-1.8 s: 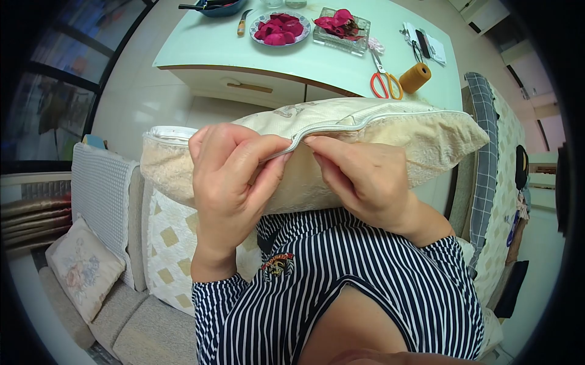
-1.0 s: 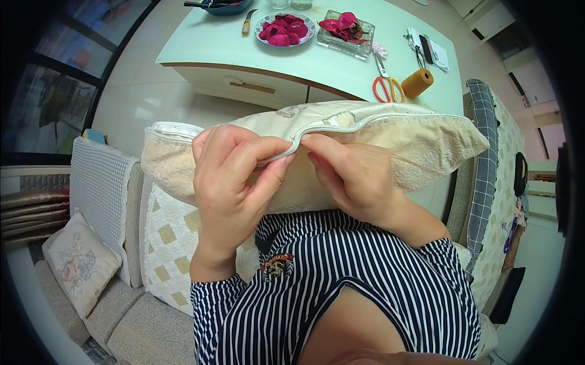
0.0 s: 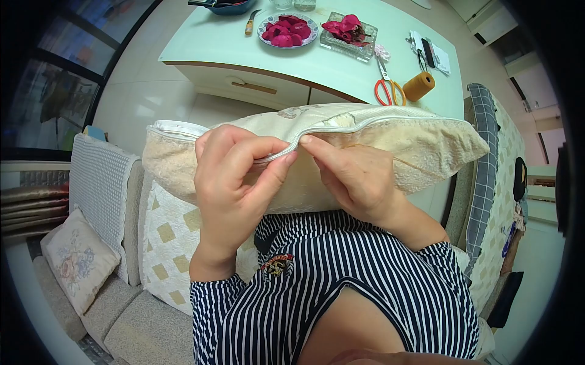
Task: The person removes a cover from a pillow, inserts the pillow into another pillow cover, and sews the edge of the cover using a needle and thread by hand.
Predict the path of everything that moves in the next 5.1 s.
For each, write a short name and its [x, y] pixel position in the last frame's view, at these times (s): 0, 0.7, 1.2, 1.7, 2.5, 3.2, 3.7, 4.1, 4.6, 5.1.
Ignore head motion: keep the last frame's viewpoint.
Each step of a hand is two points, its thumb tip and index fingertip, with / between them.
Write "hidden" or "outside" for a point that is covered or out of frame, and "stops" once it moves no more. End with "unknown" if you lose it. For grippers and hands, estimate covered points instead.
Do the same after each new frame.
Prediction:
sewing needle with golden thread: [298, 142] [304, 146] [302, 147] [297, 142] [300, 138] [298, 135] [287, 139] [295, 136] [308, 131] [376, 76]
left hand: [282, 155]/[274, 147] [275, 152]/[276, 142] [281, 153]/[281, 146] [266, 153]/[254, 146] [267, 151]/[257, 141] [276, 143]/[280, 137] [285, 144]/[282, 137] [274, 137]/[268, 131] [275, 141]/[267, 136] [271, 144]/[266, 139]
right hand: [325, 162]/[307, 138] [329, 145]/[313, 135] [319, 152]/[308, 144] [316, 153]/[311, 141] [329, 138]/[315, 127] [307, 142]/[307, 129] [299, 152]/[294, 134] [414, 106]/[376, 119] [312, 135]/[294, 110] [364, 77]/[364, 72]

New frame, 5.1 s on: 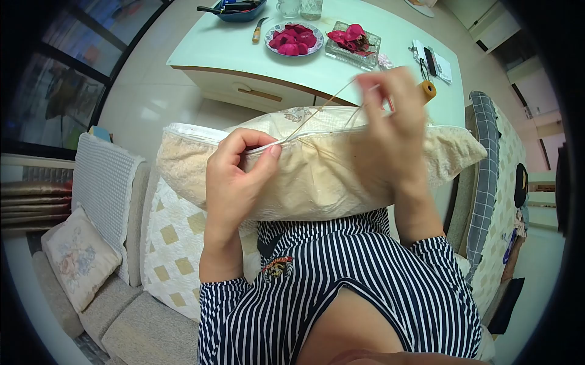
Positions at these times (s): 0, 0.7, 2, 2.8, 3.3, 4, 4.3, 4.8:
cream pillow in zippered cover: [316, 165] [314, 166] [316, 166] [316, 166] [320, 162] [295, 161] [304, 166] [321, 165]
sewing needle with golden thread: [373, 88] hidden hidden hidden [412, 50] [390, 91] [377, 113] [392, 116]
left hand: [275, 150]/[270, 145] [275, 153]/[270, 147] [268, 152]/[265, 147] [263, 153]/[261, 147] [259, 155]/[257, 151] [245, 160]/[228, 146] [245, 184]/[230, 168] [308, 197]/[290, 164]
right hand: [362, 88]/[362, 83] [300, 147]/[303, 137] [297, 142]/[305, 135] [310, 123]/[316, 116] [379, 70]/[381, 64] [334, 135]/[339, 125] [361, 154]/[365, 141] [360, 172]/[362, 156]

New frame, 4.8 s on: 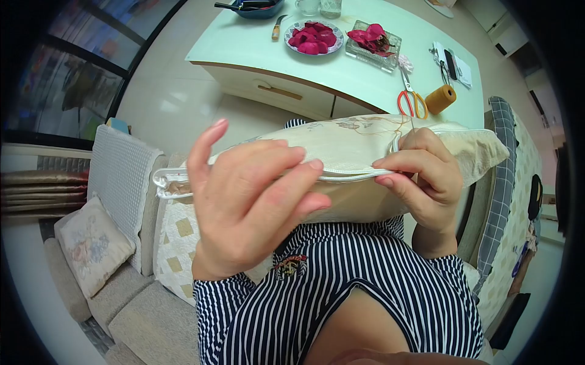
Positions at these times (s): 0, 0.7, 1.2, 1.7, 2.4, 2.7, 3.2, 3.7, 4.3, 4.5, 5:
cream pillow in zippered cover: [340, 170] [358, 177] [361, 181] [368, 173] [365, 176] [363, 176] [357, 172] [359, 179] [357, 180] [357, 179] [352, 177]
sewing needle with golden thread: [411, 123] [415, 139] [409, 134] [385, 142] [351, 154] [353, 156] [350, 163] [353, 167] [350, 166] [349, 166] [341, 157]
left hand: [325, 200]/[310, 168] [316, 180]/[310, 176] [300, 177]/[313, 159] [333, 156]/[328, 142] [331, 152]/[325, 147] [331, 161]/[320, 149] [334, 174]/[334, 162] [331, 174]/[332, 161] [328, 166]/[333, 164] [329, 167]/[335, 162] [307, 160]/[300, 151]
right hand: [377, 178]/[380, 162] [380, 186]/[386, 171] [377, 181]/[385, 169] [402, 163]/[402, 130] [370, 177]/[368, 155] [371, 176]/[366, 156] [364, 178]/[360, 160] [367, 170]/[362, 160] [364, 165]/[358, 158] [357, 168]/[352, 159] [368, 165]/[358, 153]

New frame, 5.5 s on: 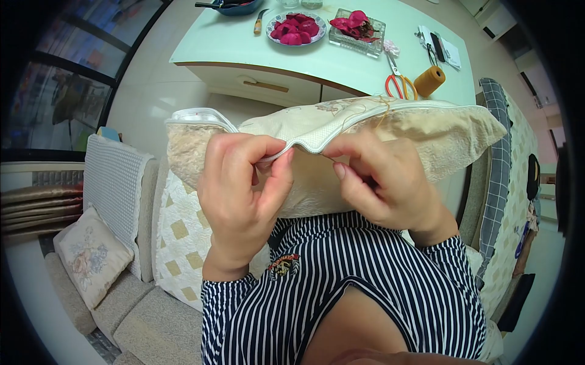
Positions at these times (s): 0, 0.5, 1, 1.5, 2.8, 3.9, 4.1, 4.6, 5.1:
sewing needle with golden thread: [316, 153] [311, 151] [309, 150] [312, 146] [311, 131] hidden hidden [296, 121] [454, 70]
left hand: [285, 153]/[277, 145] [283, 148]/[275, 140] [277, 151]/[271, 142] [293, 154]/[288, 145] [286, 145]/[286, 136] [278, 144]/[271, 137] [270, 144]/[265, 139] [277, 148]/[272, 142] [275, 146]/[270, 140]
right hand: [344, 165]/[329, 151] [327, 162]/[323, 145] [331, 164]/[319, 145] [317, 157]/[317, 138] [321, 140]/[319, 130] [380, 155]/[363, 146] [544, 134]/[548, 118] [305, 148]/[296, 129] [465, 66]/[464, 59]

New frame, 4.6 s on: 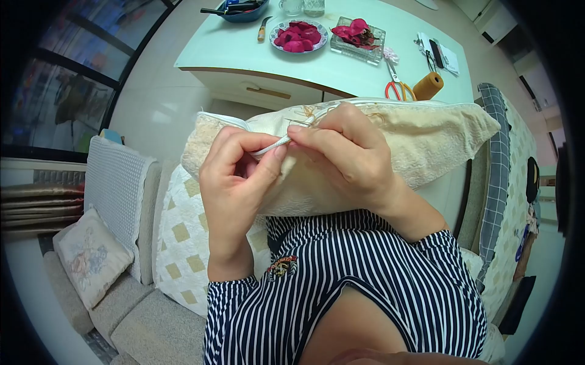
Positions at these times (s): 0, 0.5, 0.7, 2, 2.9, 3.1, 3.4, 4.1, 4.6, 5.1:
cream pillow in zippered cover: [324, 161] [329, 156] [326, 159] [326, 160] [330, 158] [329, 159] [328, 160] [334, 159] [318, 162] [305, 162]
sewing needle with golden thread: [297, 122] [447, 73] [433, 75] [314, 109] [331, 112] [310, 116] [320, 117] [318, 119] [317, 120] hidden
left hand: [280, 149]/[274, 143] [278, 146]/[272, 141] [280, 146]/[274, 140] [289, 156]/[284, 150] [282, 156]/[277, 149] [283, 156]/[278, 148] [282, 155]/[278, 148] [279, 159]/[279, 143] [246, 151]/[251, 124] [252, 225]/[250, 208]
right hand: [305, 148]/[298, 130] [457, 69]/[456, 62] [320, 133]/[320, 114] [316, 142]/[312, 129] [324, 149]/[316, 127] [315, 149]/[303, 129] [322, 146]/[319, 132] [313, 149]/[310, 123] [312, 163]/[314, 147] [336, 176]/[342, 157]

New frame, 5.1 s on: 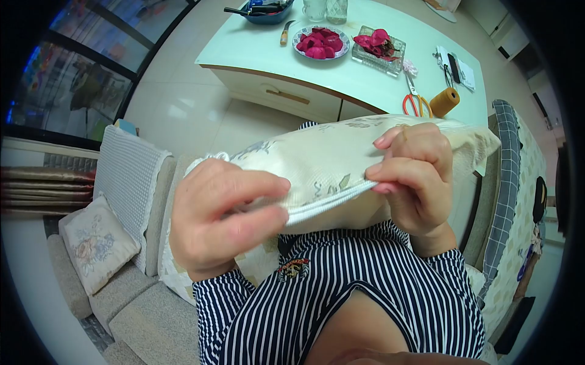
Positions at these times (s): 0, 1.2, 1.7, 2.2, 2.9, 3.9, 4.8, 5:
cream pillow in zippered cover: [336, 171] [329, 194] [342, 188] [347, 178] [351, 177] [347, 188] [338, 187] [337, 187]
sewing needle with golden thread: hidden hidden [359, 139] [342, 146] [321, 154] [320, 178] [312, 171] [309, 168]
left hand: [281, 226]/[281, 210] [265, 204]/[261, 185] [295, 173]/[298, 151] [282, 152]/[275, 149] [294, 160]/[288, 152] [298, 189]/[298, 173] [272, 180]/[267, 170] [274, 176]/[262, 167]
right hand: [362, 185]/[370, 169] [343, 184]/[343, 171] [343, 180]/[348, 165] [373, 176]/[365, 143] [347, 170]/[341, 156] [341, 178]/[335, 168] [335, 173]/[322, 165] [341, 173]/[326, 163]

